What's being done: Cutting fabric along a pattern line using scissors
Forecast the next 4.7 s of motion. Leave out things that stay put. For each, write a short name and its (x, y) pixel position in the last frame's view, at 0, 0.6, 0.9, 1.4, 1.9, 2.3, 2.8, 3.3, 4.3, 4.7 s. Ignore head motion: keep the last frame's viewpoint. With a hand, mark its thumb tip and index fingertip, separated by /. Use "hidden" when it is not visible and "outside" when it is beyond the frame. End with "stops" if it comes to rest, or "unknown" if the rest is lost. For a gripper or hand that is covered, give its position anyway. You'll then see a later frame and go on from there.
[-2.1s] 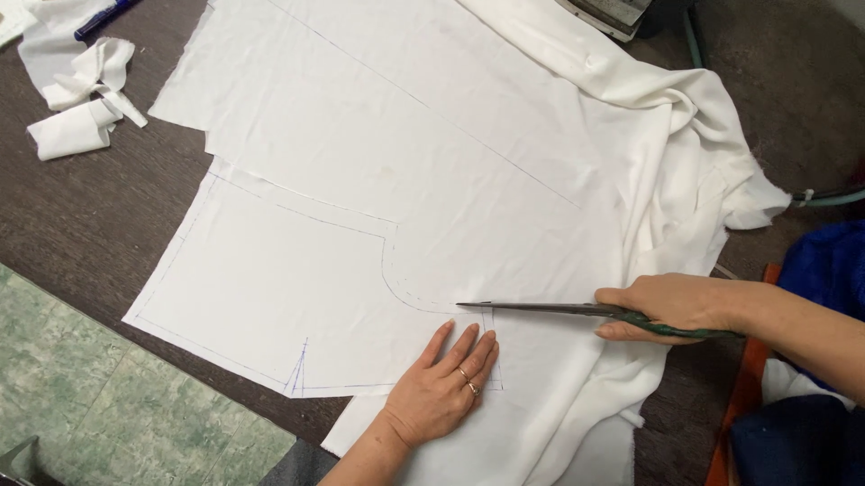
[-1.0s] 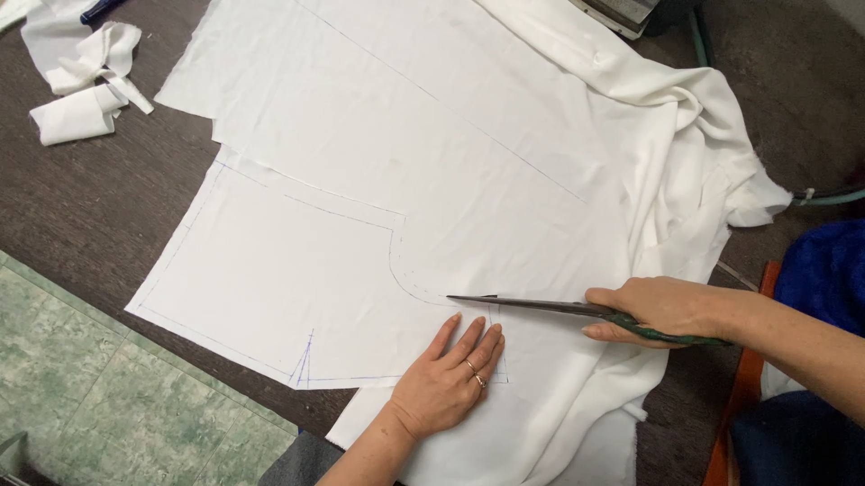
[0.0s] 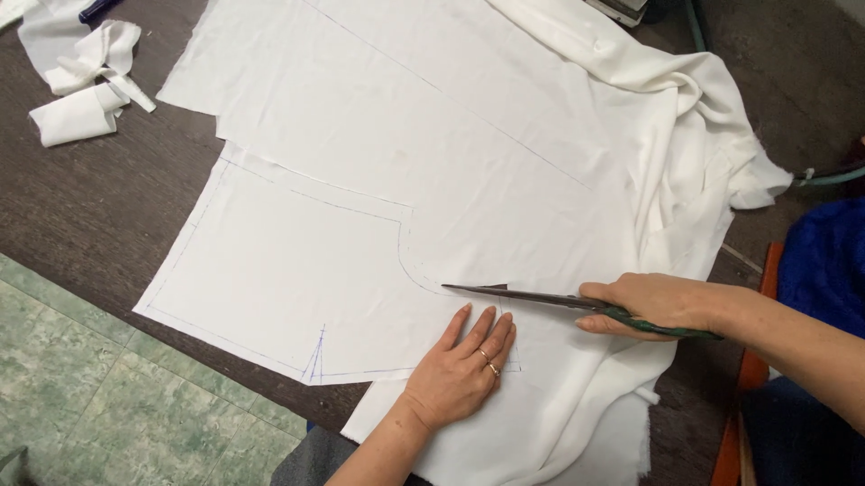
green-handled scissors: (581, 302) (579, 312) (579, 316) (581, 320) (562, 325) (560, 327) (558, 335) (548, 348) (524, 366) (519, 373)
left hand: (497, 365)/(513, 327) (499, 365)/(513, 328) (490, 369)/(511, 341) (413, 295)/(382, 234) (423, 303)/(388, 230) stops
right hand: (579, 327)/(604, 323) (579, 337)/(605, 334) (575, 340)/(603, 341) (578, 345)/(602, 347) (555, 348)/(584, 352) (554, 350)/(581, 354) (553, 354)/(565, 356) (542, 364)/(552, 372) (511, 378)/(534, 400) (507, 386)/(530, 410)

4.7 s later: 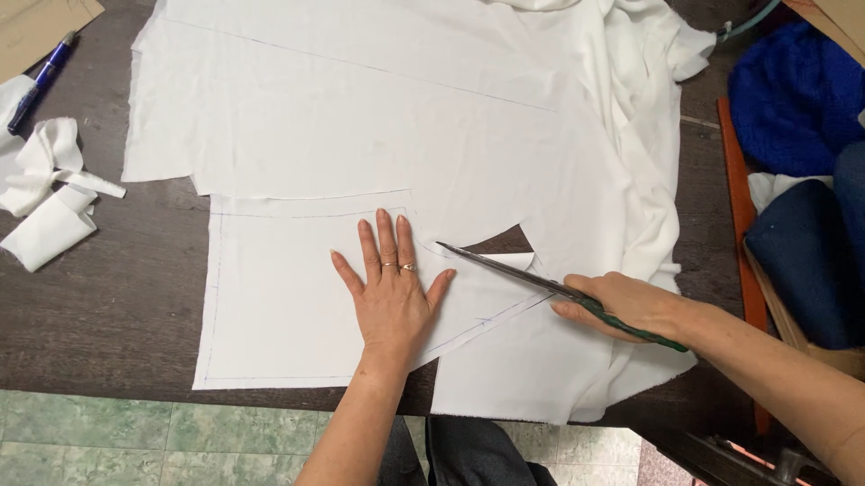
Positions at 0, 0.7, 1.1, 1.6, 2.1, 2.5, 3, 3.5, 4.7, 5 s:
green-handled scissors: (562, 290) (549, 303) (547, 308) (540, 313) (532, 321) (532, 327) (513, 328) (499, 337) (461, 335) (455, 329)
left hand: (454, 272)/(399, 218) (455, 273)/(401, 220) (455, 273)/(401, 220) (417, 250)/(395, 194) stops
right hand: (558, 304)/(584, 317) (538, 312)/(566, 334) (534, 312)/(562, 340) (524, 318)/(553, 342) (517, 326)/(543, 353) (521, 329)/(543, 361) (497, 336)/(520, 362) (483, 333)/(499, 370) (445, 334)/(449, 373) (435, 328)/(445, 363)

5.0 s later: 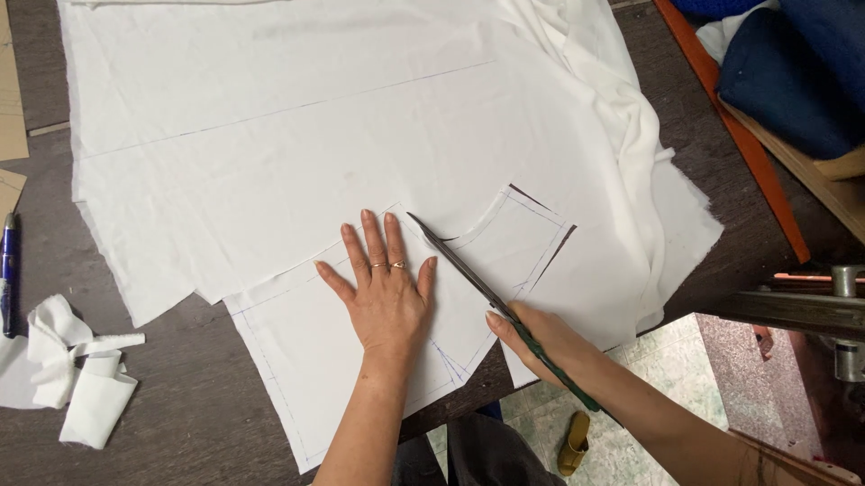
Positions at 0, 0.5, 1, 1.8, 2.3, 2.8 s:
green-handled scissors: (501, 308) (496, 307) (489, 302) (539, 303) (598, 307) (611, 272)
left hand: (435, 259)/(388, 216) (434, 259)/(388, 215) (434, 258)/(387, 216) (436, 258)/(393, 213) (443, 258)/(395, 211) (494, 281)/(455, 230)
right hand: (485, 316)/(507, 341) (481, 306)/(495, 339) (473, 307)/(491, 336) (529, 335)/(561, 336) (590, 337)/(614, 342) (603, 302)/(631, 307)

